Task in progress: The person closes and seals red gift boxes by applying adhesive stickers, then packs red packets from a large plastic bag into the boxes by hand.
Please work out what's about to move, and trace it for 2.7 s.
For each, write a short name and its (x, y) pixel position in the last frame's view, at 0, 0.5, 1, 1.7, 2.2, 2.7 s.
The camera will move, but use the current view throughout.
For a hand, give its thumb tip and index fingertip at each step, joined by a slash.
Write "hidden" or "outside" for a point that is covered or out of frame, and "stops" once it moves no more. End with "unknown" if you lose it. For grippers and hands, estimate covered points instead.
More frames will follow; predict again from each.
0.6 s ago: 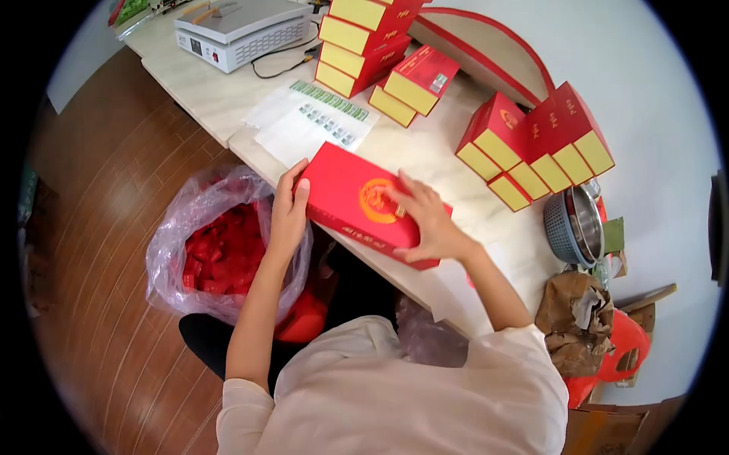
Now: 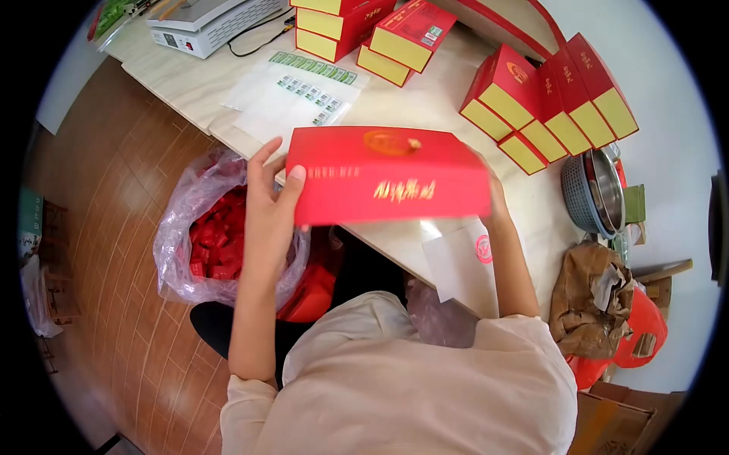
red gift box with gold interior: (390, 175) (383, 139) (369, 136) (335, 153) stops
left hand: (300, 163)/(279, 140) (355, 62)/(291, 35) (311, 117)/(308, 94) (315, 435)/(321, 436) (285, 416)/(291, 415) (279, 412)/(286, 412)
right hand: (476, 155)/(462, 144) (457, 170)/(455, 135) (455, 166)/(455, 133) (286, 277)/(268, 282) (298, 268)/(280, 273) (282, 276)/(266, 275)

